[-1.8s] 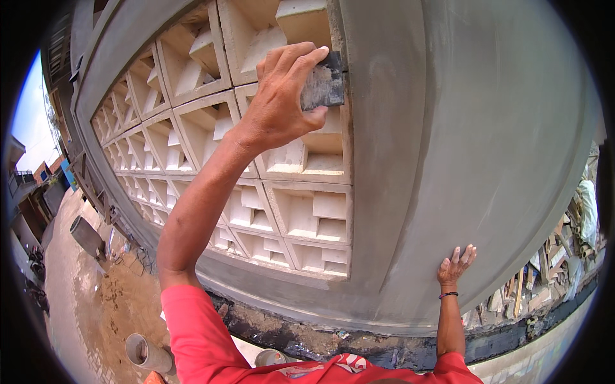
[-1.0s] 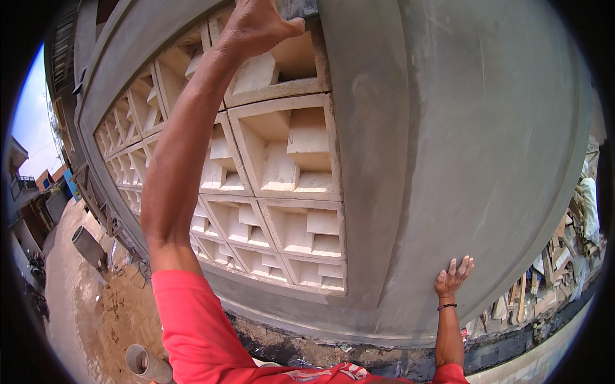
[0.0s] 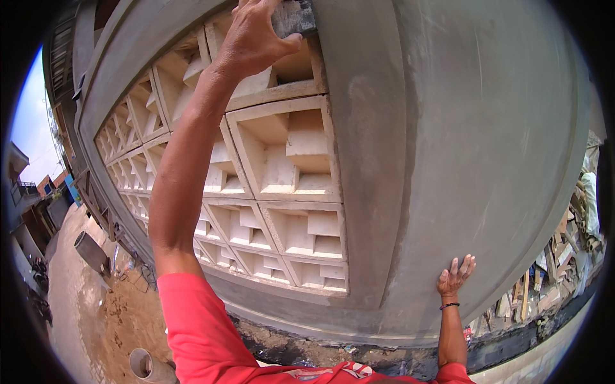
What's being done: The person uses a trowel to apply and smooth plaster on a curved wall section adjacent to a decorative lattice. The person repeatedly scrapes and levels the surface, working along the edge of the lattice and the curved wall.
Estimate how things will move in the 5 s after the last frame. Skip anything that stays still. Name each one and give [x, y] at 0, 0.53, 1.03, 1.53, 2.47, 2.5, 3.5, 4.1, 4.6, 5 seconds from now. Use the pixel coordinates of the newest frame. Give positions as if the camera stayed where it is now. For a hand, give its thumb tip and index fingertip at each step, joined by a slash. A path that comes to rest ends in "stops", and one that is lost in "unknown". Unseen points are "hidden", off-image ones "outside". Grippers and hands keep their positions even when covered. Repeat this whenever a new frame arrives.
dark gray sponge float block: [293, 18] [271, 52] [353, 14] [359, 13] [342, 85] [327, 77] [390, 152] [311, 104] [332, 192] [364, 71]
left hand: [295, 36]/outside [287, 79]/[262, 25] [365, 30]/outside [372, 40]/outside [363, 109]/[321, 57] [355, 104]/[312, 55] [389, 180]/[381, 136] [306, 126]/[315, 78] [327, 210]/[337, 175] [354, 91]/[351, 31]

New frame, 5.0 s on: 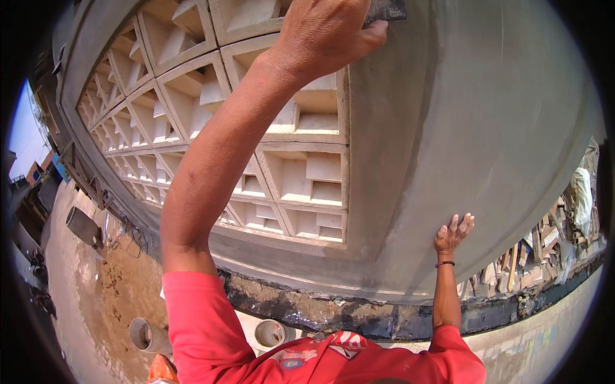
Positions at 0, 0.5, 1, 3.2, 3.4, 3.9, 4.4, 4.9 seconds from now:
dark gray sponge float block: [384, 8] [401, 54] [412, 4] [411, 66] [363, 217] [363, 233] [363, 246] [371, 245]
left hand: [369, 27]/outside [391, 87]/[410, 40] [396, 42]/outside [395, 66]/[408, 19] [360, 222]/[370, 210] unknown

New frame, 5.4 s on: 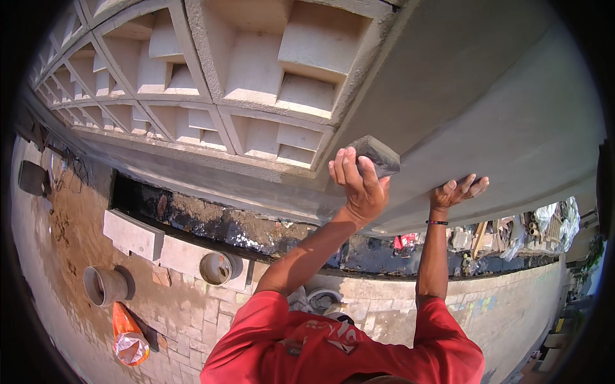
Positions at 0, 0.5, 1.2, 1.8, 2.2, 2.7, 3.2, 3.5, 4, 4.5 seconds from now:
dark gray sponge float block: [375, 157] [424, 115] hidden [386, 156] hidden hidden outside outside hidden [496, 22]
left hand: [383, 169]/[365, 153] [429, 134]/[417, 100] unknown
right hand: [453, 181]/[475, 173] [450, 181]/[469, 171] [446, 178]/[465, 168] [447, 181]/[466, 171] [443, 176]/[460, 166] stops

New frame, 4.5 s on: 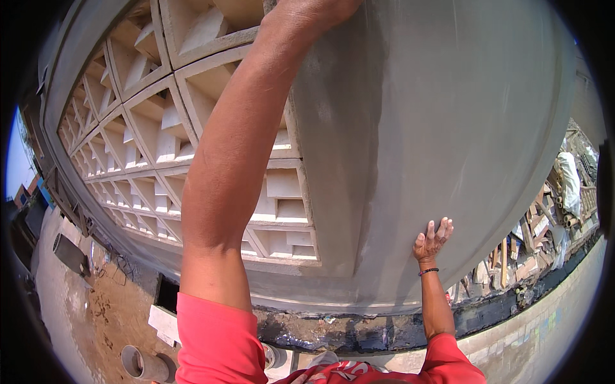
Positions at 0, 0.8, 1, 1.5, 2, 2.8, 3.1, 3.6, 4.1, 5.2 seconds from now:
dark gray sponge float block: [349, 124] [340, 172] [340, 225] [328, 274] [360, 305] outside outside outside hidden outside
left hand: outside [367, 186]/[325, 179] [362, 224]/[324, 227] [337, 268]/[319, 280] [361, 301]/[347, 306] outside outside outside unknown
right hand: [420, 234]/[428, 219] [427, 225]/[442, 210] [425, 222]/[441, 208] [428, 223]/[442, 207] [428, 227]/[440, 211] outside outside outside outside unknown

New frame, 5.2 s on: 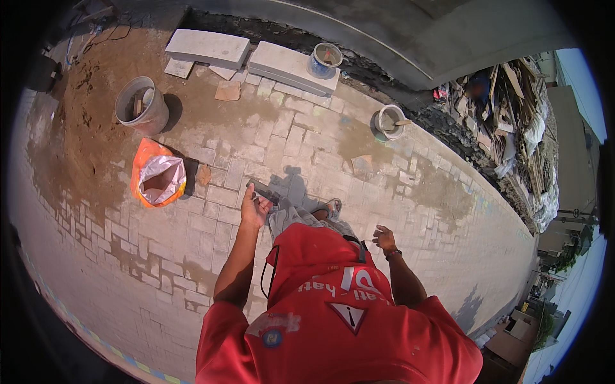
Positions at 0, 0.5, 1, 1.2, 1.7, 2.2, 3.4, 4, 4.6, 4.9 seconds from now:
dark gray sponge float block: [263, 193] [249, 208] [249, 222] [254, 192] [355, 122] [399, 102] [454, 12] outside outside outside
left hand: [251, 183]/[257, 189] [248, 198]/[239, 204] [246, 215]/[237, 216] [255, 188]/[244, 184] [353, 122]/[343, 109] [412, 97]/[407, 81] [414, 14]/[400, 7] [379, 15]/[367, 14] [384, 19]/[375, 19] [384, 22]/[377, 21]
right hand: [376, 233]/[375, 226] [390, 216]/[390, 208] [390, 204]/[389, 196] [384, 198]/[383, 191] [390, 187]/[388, 185] [404, 119]/[399, 115] [465, 19]/[454, 11] outside unknown

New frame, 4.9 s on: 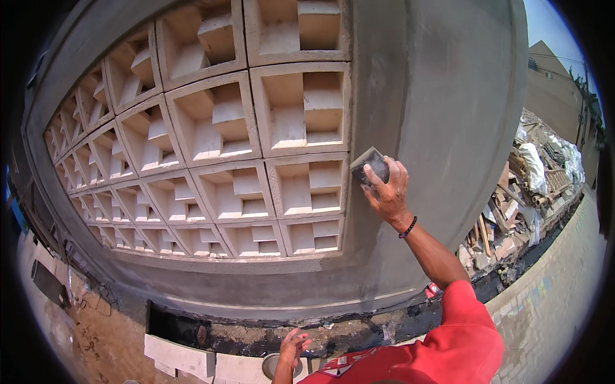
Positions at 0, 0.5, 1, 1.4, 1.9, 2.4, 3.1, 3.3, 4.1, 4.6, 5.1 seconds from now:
dark gray sponge float block: [370, 168] [363, 167] [382, 163] [381, 113] [394, 108] [386, 106] [374, 62] [394, 46] [394, 36] [379, 21] hidden
left hand: [299, 336]/[295, 329] [298, 342]/[294, 336] [286, 346]/[283, 340] [292, 347]/[290, 341] [278, 299]/[271, 284] [312, 308]/[308, 294] [325, 314]/[323, 301] [326, 319]/[323, 306] [307, 341]/[304, 337] [316, 339]/[311, 335] [316, 351]/[307, 344]
right hand: [367, 174]/[365, 154] [362, 180]/[361, 161] [375, 180]/[375, 161] [374, 148]/[369, 128] [384, 133]/[376, 116] [391, 119]/[379, 103] [379, 103]/[362, 88] [391, 81]/[377, 64] [392, 48]/[377, 33] [395, 22]/[382, 6] outside

